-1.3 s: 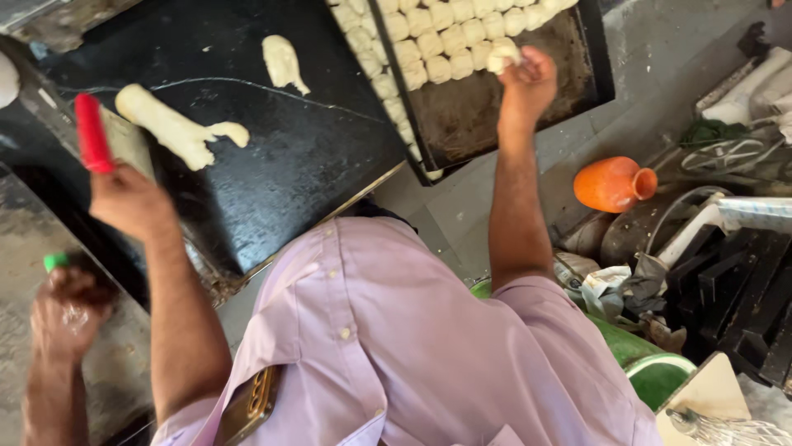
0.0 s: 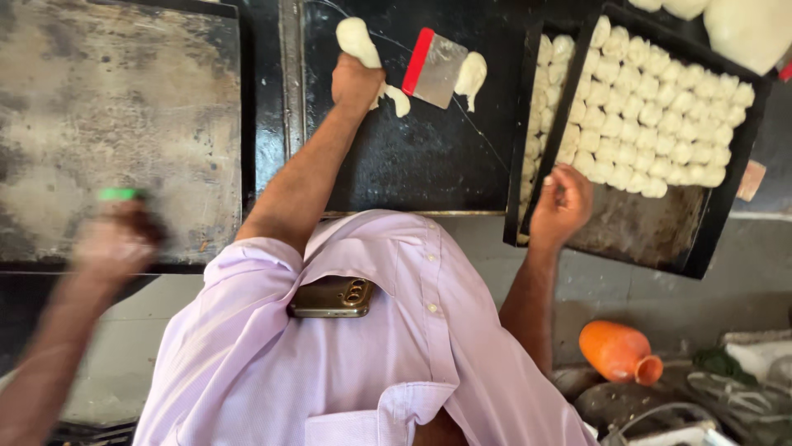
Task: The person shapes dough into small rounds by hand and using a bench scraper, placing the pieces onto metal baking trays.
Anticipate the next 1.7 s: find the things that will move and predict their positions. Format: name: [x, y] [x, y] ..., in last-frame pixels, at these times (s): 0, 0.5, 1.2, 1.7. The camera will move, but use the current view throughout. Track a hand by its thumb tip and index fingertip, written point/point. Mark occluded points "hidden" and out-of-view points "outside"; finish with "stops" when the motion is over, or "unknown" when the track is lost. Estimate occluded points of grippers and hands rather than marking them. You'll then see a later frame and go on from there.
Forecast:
long strip of dough: [360, 52] [451, 112] [442, 142] [448, 144]
left hand: [378, 69]/[355, 61] [435, 116]/[440, 99] [404, 147]/[414, 135] [381, 138]/[376, 128]
right hand: [550, 176]/[555, 171] [513, 145]/[515, 138] [450, 164]/[433, 147] [448, 140]/[440, 129]

